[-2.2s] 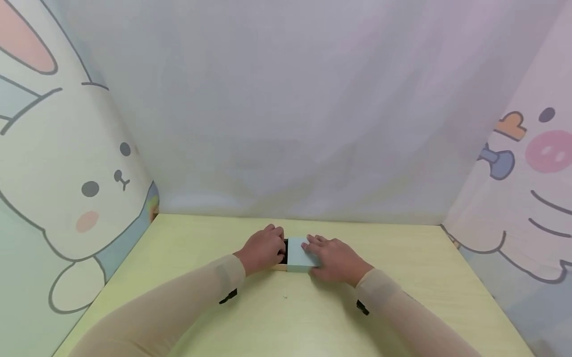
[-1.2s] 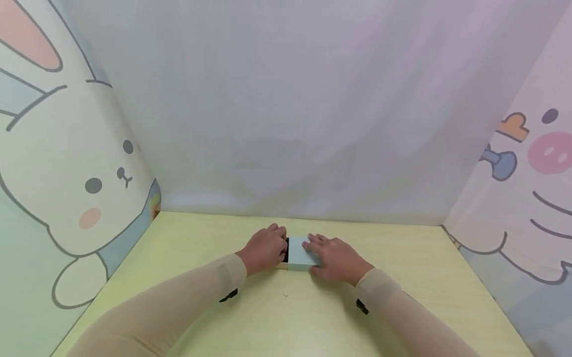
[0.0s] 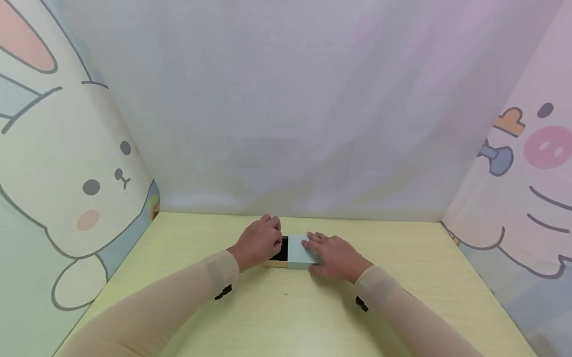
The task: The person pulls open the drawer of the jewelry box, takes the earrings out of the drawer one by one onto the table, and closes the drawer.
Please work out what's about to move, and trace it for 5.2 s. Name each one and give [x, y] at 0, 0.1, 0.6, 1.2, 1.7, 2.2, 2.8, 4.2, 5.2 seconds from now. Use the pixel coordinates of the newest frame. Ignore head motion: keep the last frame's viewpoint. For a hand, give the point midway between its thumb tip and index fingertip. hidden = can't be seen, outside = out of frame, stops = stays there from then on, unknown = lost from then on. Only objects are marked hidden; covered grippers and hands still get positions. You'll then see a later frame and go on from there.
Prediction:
left hand: [276, 248] [276, 249] [277, 254] [284, 260] [286, 263] [286, 264] [289, 264] [290, 276] [294, 281]

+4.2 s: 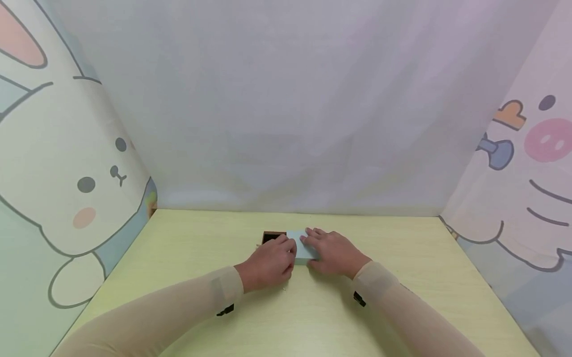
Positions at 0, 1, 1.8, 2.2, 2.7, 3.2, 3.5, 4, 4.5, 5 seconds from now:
left hand: [289, 272] [293, 277] [295, 279] [295, 280] [295, 280] [295, 276] [292, 268] [287, 253] [283, 250] [268, 247]

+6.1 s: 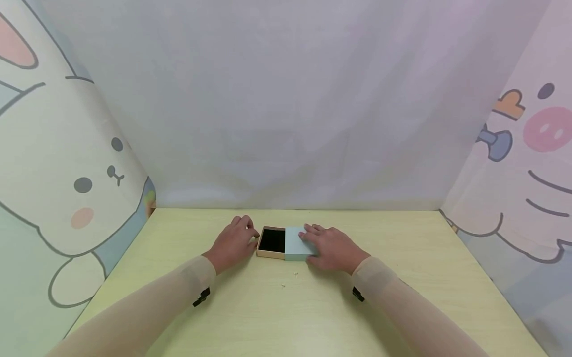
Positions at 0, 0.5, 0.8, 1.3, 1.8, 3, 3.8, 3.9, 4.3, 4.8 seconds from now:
tan jewelry box drawer with black lining: [271, 242] [271, 243] [271, 242] [273, 243] [276, 243] [281, 244] stops
left hand: [254, 244] [254, 247] [255, 248] [257, 249] [261, 250] [273, 249] [282, 247] stops

